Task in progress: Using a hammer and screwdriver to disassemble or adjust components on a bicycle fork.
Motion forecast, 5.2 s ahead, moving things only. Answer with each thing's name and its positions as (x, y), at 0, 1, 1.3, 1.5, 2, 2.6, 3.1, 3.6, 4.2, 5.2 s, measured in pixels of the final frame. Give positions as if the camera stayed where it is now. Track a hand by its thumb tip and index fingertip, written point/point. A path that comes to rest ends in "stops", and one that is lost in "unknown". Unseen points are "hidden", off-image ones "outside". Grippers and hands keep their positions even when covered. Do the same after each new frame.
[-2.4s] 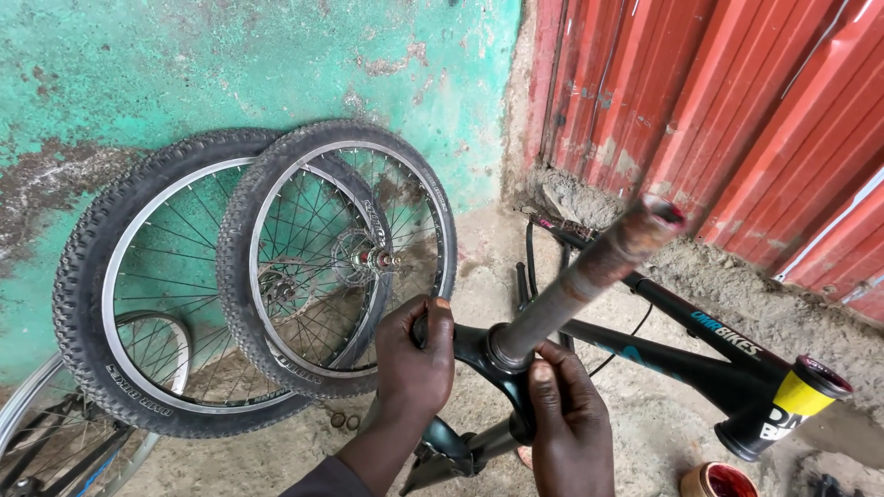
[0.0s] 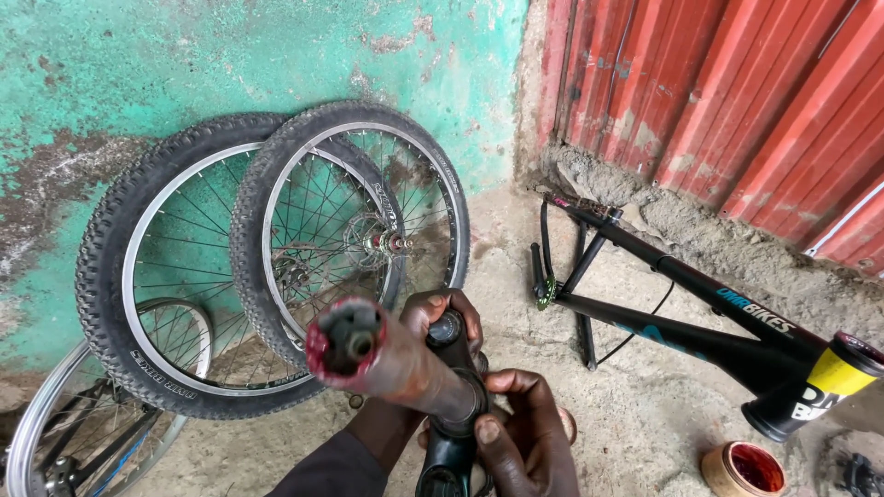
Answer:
black bicycle suspension fork with rusty steerer tube: (453, 407) (475, 412) (491, 384) (497, 360) (491, 331) (467, 316) (470, 315) (477, 312) (457, 306) (470, 313)
red-handled screwdriver: hidden hidden hidden hidden outside outside outside (563, 427) (495, 398) (492, 387)
left hand: (404, 319)/(368, 335) (444, 307)/(467, 329) (436, 309)/(461, 329) (434, 305)/(454, 327) (441, 308)/(450, 318) (479, 334)/(454, 313) (485, 334)/(464, 316) (485, 333)/(470, 316) (468, 327)/(461, 298) (480, 335)/(470, 309)
right hand: (482, 422)/(487, 386) (517, 387)/(504, 363) (535, 365)/(508, 352) (550, 349)/(510, 347) (506, 363)/(517, 330) (525, 389)/(542, 376) (504, 481)/(513, 470) (559, 430)/(573, 413) (574, 437)/(549, 383) (573, 434)/(526, 366)

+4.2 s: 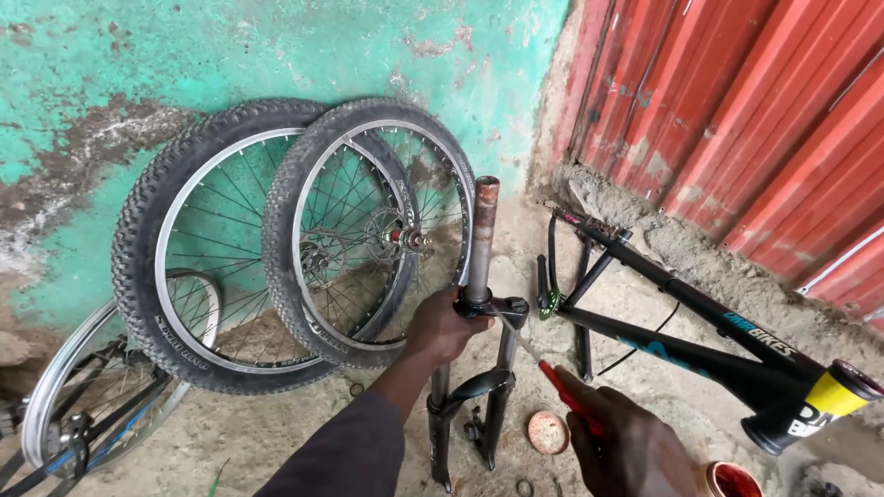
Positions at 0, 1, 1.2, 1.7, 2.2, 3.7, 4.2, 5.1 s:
red-handled screwdriver: (551, 374) (548, 366) (543, 373) (534, 364) (520, 366) (523, 365) (514, 370) (512, 374)
left hand: (487, 326)/(481, 300) (497, 335)/(489, 311) (494, 333)/(489, 310) (492, 331)/(484, 310) (487, 330)/(477, 309) (481, 328)/(482, 302) (468, 297)/(476, 288) (474, 324)/(477, 298)
right hand: (584, 432)/(563, 382) (584, 429)/(543, 365) (560, 432)/(537, 374) (573, 418)/(539, 361) (565, 420)/(533, 359) (561, 433)/(524, 358) (537, 431)/(516, 367) (542, 434)/(514, 364)

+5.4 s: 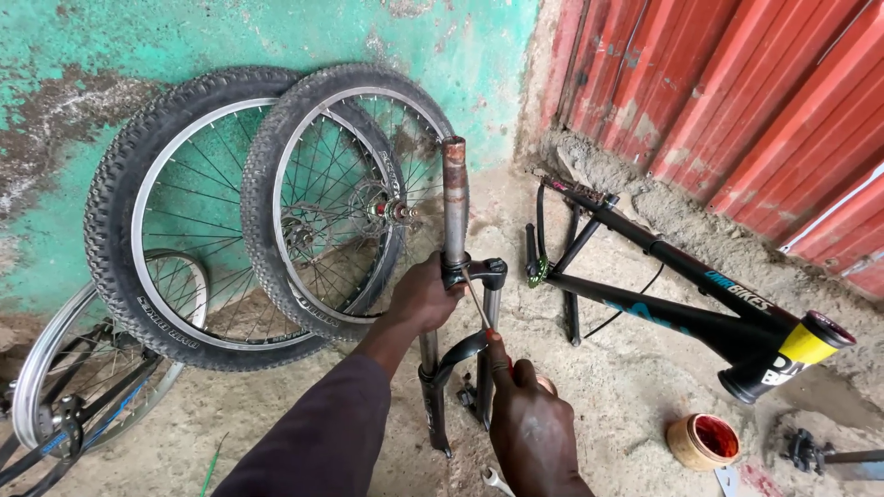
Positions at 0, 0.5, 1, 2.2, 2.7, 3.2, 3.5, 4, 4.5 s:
black bicycle suspension fork with rusty steerer tube: (459, 272) (455, 268) (469, 276) (471, 294) (492, 312) (495, 335) (483, 334) (472, 333) (479, 344)
red-handled screwdriver: (490, 334) (492, 332) (550, 325) (554, 316) (555, 313) (546, 314) (540, 314) (532, 318) (520, 310)
left hand: (450, 268)/(460, 257) (440, 254)/(456, 255) (475, 295)/(455, 279) (470, 307)/(469, 291) (494, 329)/(496, 302) (487, 362)/(496, 319) (452, 346)/(468, 332) (443, 345)/(461, 326) (447, 355)/(470, 336)
right hand: (516, 395)/(499, 330) (519, 395)/(497, 333) (580, 374)/(554, 326) (577, 362)/(554, 317) (574, 356)/(558, 312) (560, 348)/(565, 320) (556, 349)/(556, 331) (548, 351)/(548, 334) (529, 343)/(531, 325)

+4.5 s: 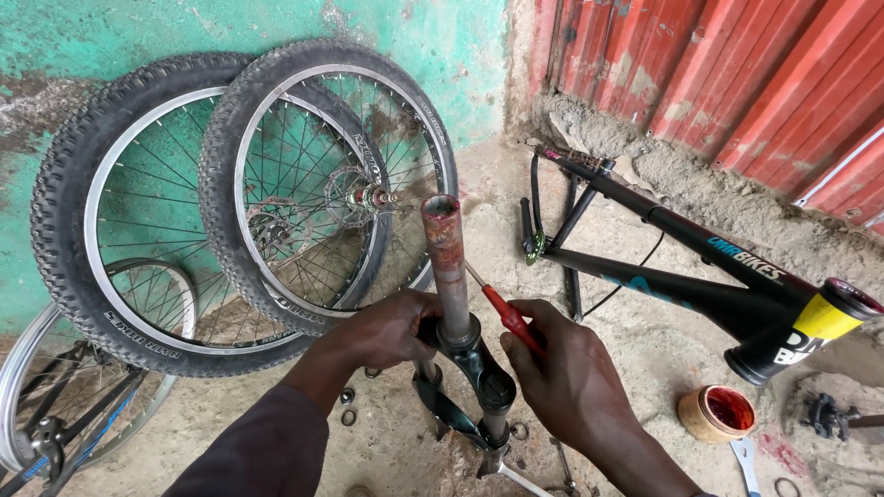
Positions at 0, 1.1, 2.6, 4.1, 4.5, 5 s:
black bicycle suspension fork with rusty steerer tube: (460, 341) (487, 337) (492, 342) (488, 348) (494, 360) (490, 346)
red-handled screwdriver: (499, 304) (533, 290) (540, 283) (494, 285) (484, 305) (554, 303)
left hand: (426, 357)/(451, 334) (482, 357)/(491, 321) (486, 370)/(497, 322) (477, 383)/(481, 328) (489, 394)/(490, 339) (478, 374)/(480, 339)
right hand: (509, 341)/(513, 319) (515, 367)/(531, 341) (526, 328)/(522, 320) (515, 370)/(502, 332) (510, 384)/(494, 347) (549, 344)/(554, 321)

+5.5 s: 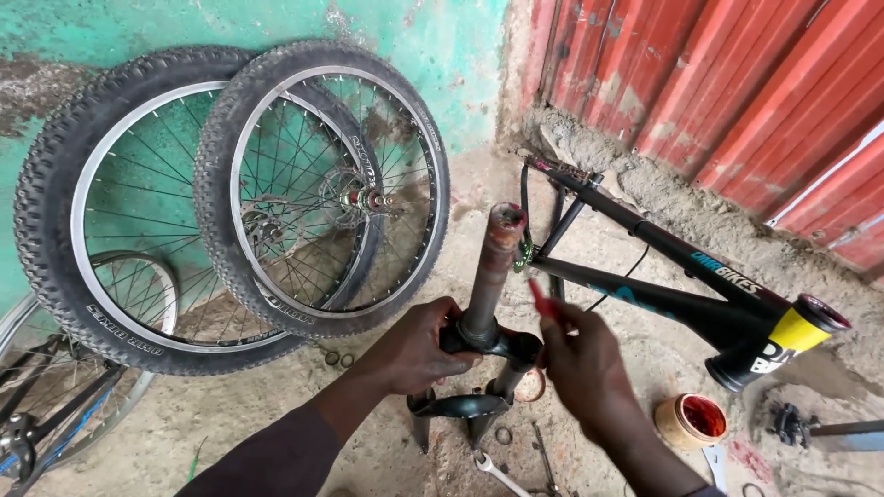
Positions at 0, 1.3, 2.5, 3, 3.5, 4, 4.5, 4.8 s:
black bicycle suspension fork with rusty steerer tube: (478, 338) (489, 341) (473, 324) (479, 323) (481, 320) (475, 323) (494, 351) (491, 355)
red-handled screwdriver: (541, 301) (542, 292) (508, 313) (506, 299) (510, 297) (551, 264) (493, 294) (504, 274)
left hand: (470, 367)/(463, 333) (481, 369)/(474, 332) (474, 354)/(460, 324) (491, 348)/(470, 328) (490, 345)/(474, 322) (482, 360)/(483, 324) (460, 371)/(474, 343) (466, 362)/(467, 348)
right hand: (528, 335)/(526, 319) (530, 331)/(528, 331) (528, 325)/(515, 315) (517, 321)/(501, 310) (522, 319)/(515, 301) (562, 292)/(548, 286) (532, 331)/(524, 331) (535, 328)/(519, 315)

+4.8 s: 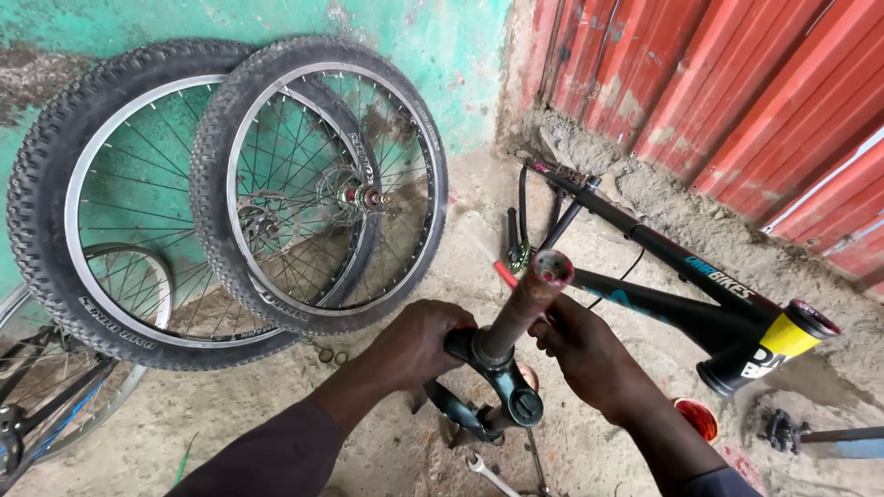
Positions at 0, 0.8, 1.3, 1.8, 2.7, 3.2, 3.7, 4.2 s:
black bicycle suspension fork with rusty steerer tube: (492, 355) (493, 353) (489, 359) (447, 383) (442, 396) (449, 389) (445, 383) (444, 377)
red-handled screwdriver: (506, 275) (479, 306) (508, 268) (460, 328) (496, 327) (507, 316) (499, 321) (479, 324)
left hand: (466, 362)/(467, 348) (469, 356)/(466, 345) (468, 361)/(470, 340) (443, 334)/(447, 333) (446, 391)/(438, 363) (447, 372)/(437, 347) (444, 368)/(443, 349) (434, 355)/(442, 334)
right hand: (536, 329)/(520, 316) (532, 340)/(512, 319) (536, 326)/(516, 321) (487, 392)/(485, 390) (492, 392)/(484, 376) (489, 392)/(482, 378) (490, 393)/(485, 383) (489, 399)/(482, 390)

